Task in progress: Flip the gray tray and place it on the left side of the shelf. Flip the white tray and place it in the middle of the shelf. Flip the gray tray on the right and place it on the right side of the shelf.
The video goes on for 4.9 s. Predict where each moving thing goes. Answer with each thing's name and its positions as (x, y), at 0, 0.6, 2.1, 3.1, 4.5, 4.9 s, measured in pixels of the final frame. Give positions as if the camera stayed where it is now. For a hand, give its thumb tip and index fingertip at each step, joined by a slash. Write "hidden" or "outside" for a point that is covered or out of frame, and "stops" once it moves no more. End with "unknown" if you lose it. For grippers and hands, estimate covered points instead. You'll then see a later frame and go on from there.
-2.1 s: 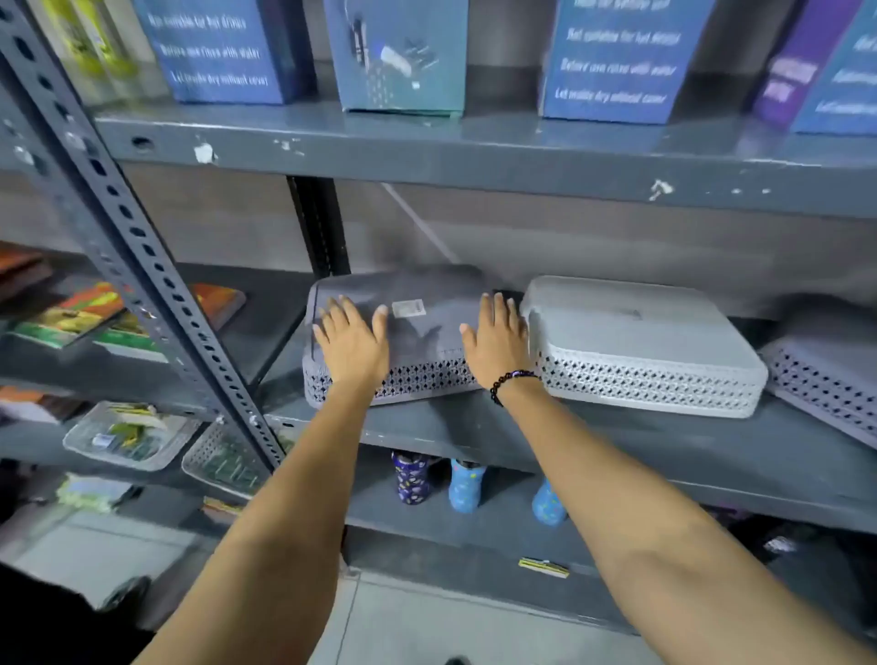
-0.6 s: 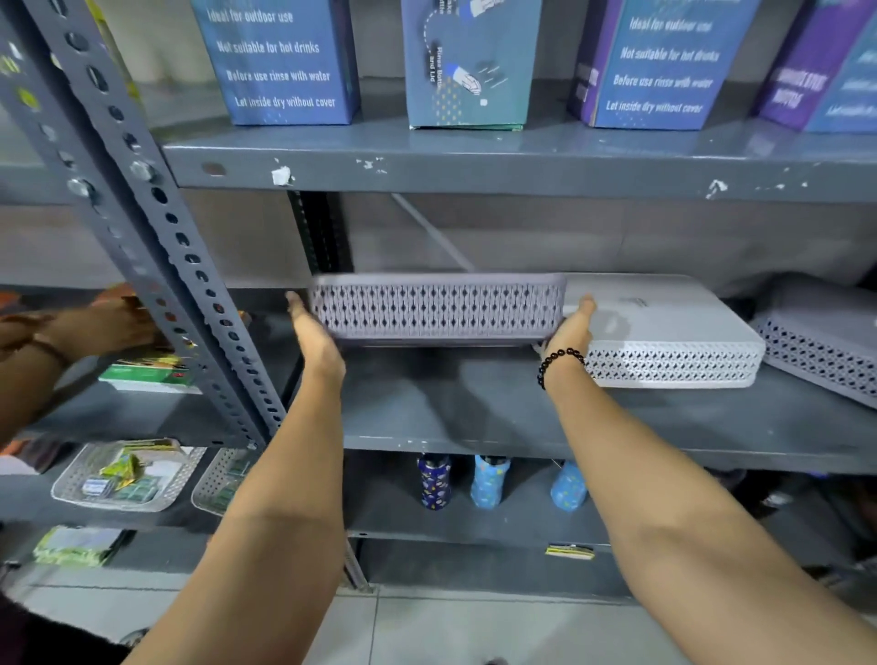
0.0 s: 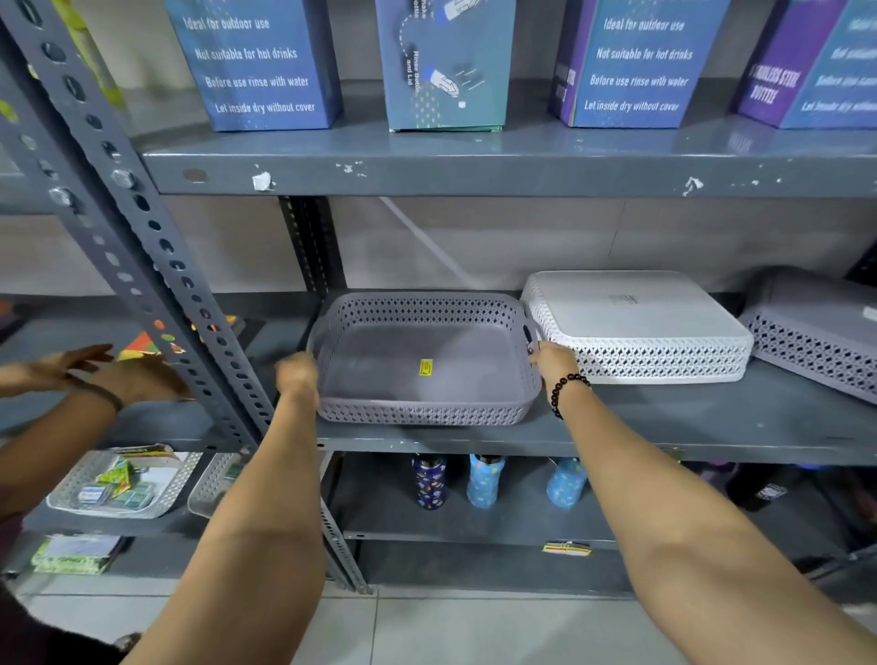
gray perforated tray: (425, 359) (435, 354) (762, 304) stops
white perforated tray: (636, 325) (636, 325) (643, 309) (649, 354) (620, 361) (620, 361)
gray perforated tray: (817, 330) (817, 330) (817, 330) (817, 330) outside outside
left hand: (315, 369)/(316, 360) (324, 361)/(320, 348) (570, 265)/(551, 285) (556, 362)/(550, 360) (834, 304)/(804, 299) (826, 290)/(764, 287)
right hand: (536, 366)/(530, 361) (540, 348)/(535, 341) (738, 262)/(739, 284) (790, 361)/(764, 356) outside outside

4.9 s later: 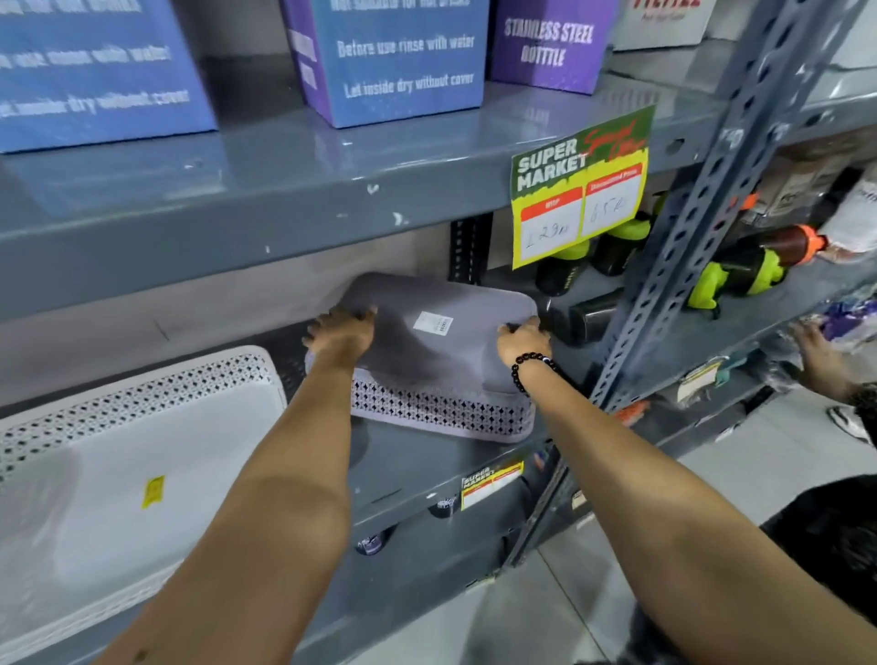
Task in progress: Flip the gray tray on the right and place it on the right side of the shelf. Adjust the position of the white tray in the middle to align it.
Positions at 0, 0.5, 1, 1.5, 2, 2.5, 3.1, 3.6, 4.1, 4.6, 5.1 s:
white perforated tray: (123, 494) (123, 494) (123, 494) (123, 494) (123, 494) (123, 494) (148, 484) (150, 483) (145, 484) (141, 485) (138, 492)
gray perforated tray: (432, 354) (425, 310) (415, 352) (420, 376) stops
left hand: (373, 307)/(332, 313) (298, 296)/(276, 288) (307, 335)/(293, 351) (301, 396)/(290, 390) (305, 417)/(290, 393) (215, 397)/(189, 386) outside outside outside outside outside
right hand: (507, 328)/(535, 322) (536, 255)/(528, 265) (536, 313)/(541, 333) (547, 367)/(550, 366) (547, 375)/(549, 373) (420, 364)/(417, 342) (258, 415)/(300, 369) (283, 416)/(288, 362) (292, 415)/(280, 362) (293, 410)/(279, 366) (290, 419)/(277, 372)

